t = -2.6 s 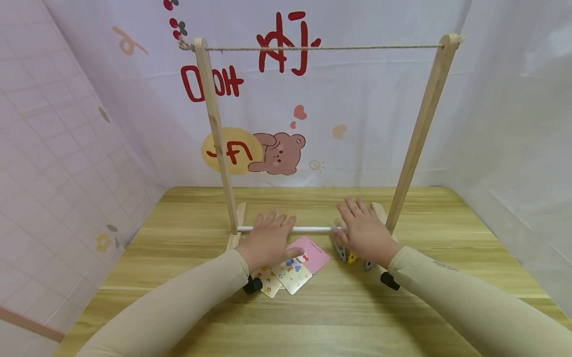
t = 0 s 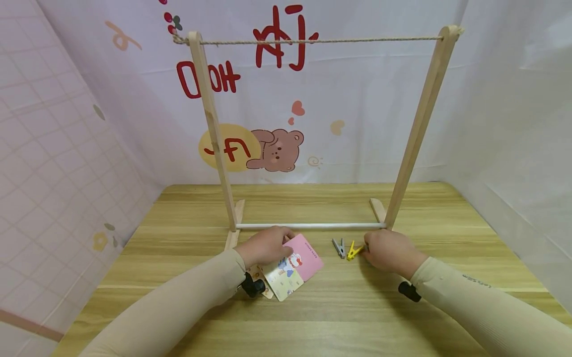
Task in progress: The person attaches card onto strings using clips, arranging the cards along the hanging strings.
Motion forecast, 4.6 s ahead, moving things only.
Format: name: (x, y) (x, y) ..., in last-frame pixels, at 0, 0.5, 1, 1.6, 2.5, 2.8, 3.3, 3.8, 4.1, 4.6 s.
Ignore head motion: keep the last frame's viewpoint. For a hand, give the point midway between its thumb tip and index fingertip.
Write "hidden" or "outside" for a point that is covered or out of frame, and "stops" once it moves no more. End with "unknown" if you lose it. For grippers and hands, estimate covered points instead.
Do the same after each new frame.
pink and yellow rabbit card: (293, 266) (290, 264) (288, 254) (289, 234) (285, 205) (282, 193) (275, 175) (273, 153) (271, 138) (268, 118)
gray clothespin: hidden hidden (366, 236) (364, 222) (350, 206) (343, 197) (327, 176) (311, 146) (304, 124) (293, 100)
left hand: (295, 248) (293, 244) (291, 234) (289, 215) (274, 196) (270, 188) (263, 171) (259, 148) (259, 132) (253, 112)
right hand: (370, 256) (374, 253) (370, 241) (367, 226) (353, 209) (348, 199) (335, 179) (321, 150) (315, 127) (305, 101)

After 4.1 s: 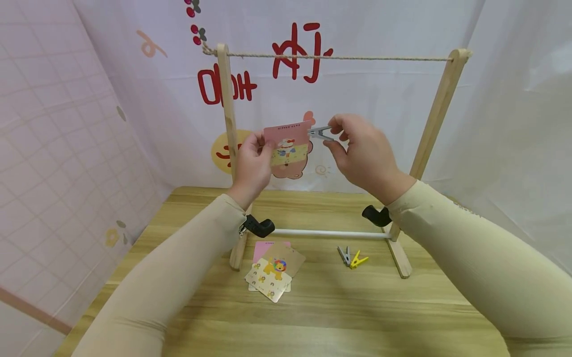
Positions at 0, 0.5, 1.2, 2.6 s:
pink and yellow rabbit card: (286, 145) (285, 125) (281, 100) (278, 80)
gray clothespin: (321, 133) (313, 110) (299, 76) (287, 52)
left hand: (275, 139) (271, 119) (266, 93) (263, 70)
right hand: (330, 136) (324, 112) (310, 74) (293, 45)

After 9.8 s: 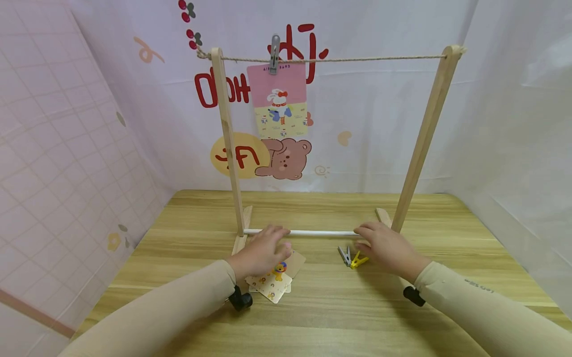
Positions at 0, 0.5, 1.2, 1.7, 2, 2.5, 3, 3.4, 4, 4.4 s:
left hand: (292, 241) (288, 252) (288, 263) (288, 268) (288, 270) (289, 267) (288, 266) (284, 266) stops
right hand: (357, 241) (356, 249) (356, 255) (358, 259) (359, 262) (365, 263) stops

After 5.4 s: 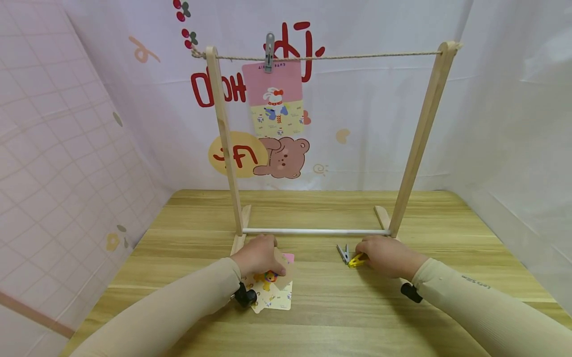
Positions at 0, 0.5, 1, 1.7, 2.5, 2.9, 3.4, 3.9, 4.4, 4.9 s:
brown and yellow lion card: (268, 279) (270, 276) (273, 272) (277, 261) (283, 240) (285, 229) (291, 213) (296, 197) (302, 187) (305, 176)
yellow clothespin: (357, 261) (356, 259) (358, 255) (355, 242) (351, 221) (348, 215) (348, 202) (347, 193) (346, 182) (345, 171)
left hand: (282, 262) (283, 255) (285, 245) (287, 237) (291, 218) (290, 214) (294, 200) (298, 187) (303, 179) (306, 168)
right hand: (362, 264) (364, 259) (364, 255) (360, 244) (357, 226) (355, 219) (355, 206) (356, 197) (355, 186) (355, 174)

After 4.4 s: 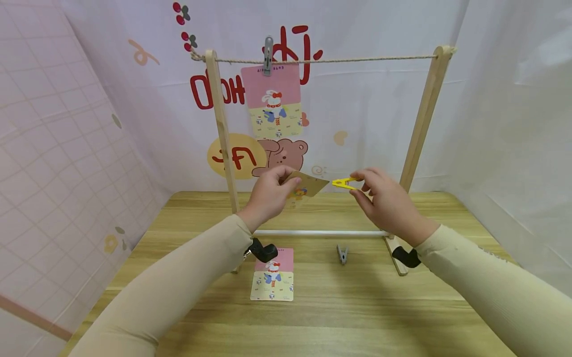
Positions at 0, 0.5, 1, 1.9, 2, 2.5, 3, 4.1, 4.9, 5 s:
brown and yellow lion card: (300, 188) (303, 177) (308, 169) (315, 153) (316, 151) (321, 145) (322, 132) (323, 98) (322, 90) (322, 90)
yellow clothespin: (344, 183) (343, 172) (344, 161) (347, 144) (347, 142) (350, 133) (353, 113) (348, 59) (339, 58) (339, 59)
left hand: (301, 180) (304, 169) (308, 157) (312, 142) (313, 139) (317, 131) (319, 113) (315, 76) (316, 71) (316, 71)
right hand: (353, 187) (353, 175) (355, 164) (358, 145) (358, 144) (362, 134) (367, 113) (358, 53) (349, 45) (348, 47)

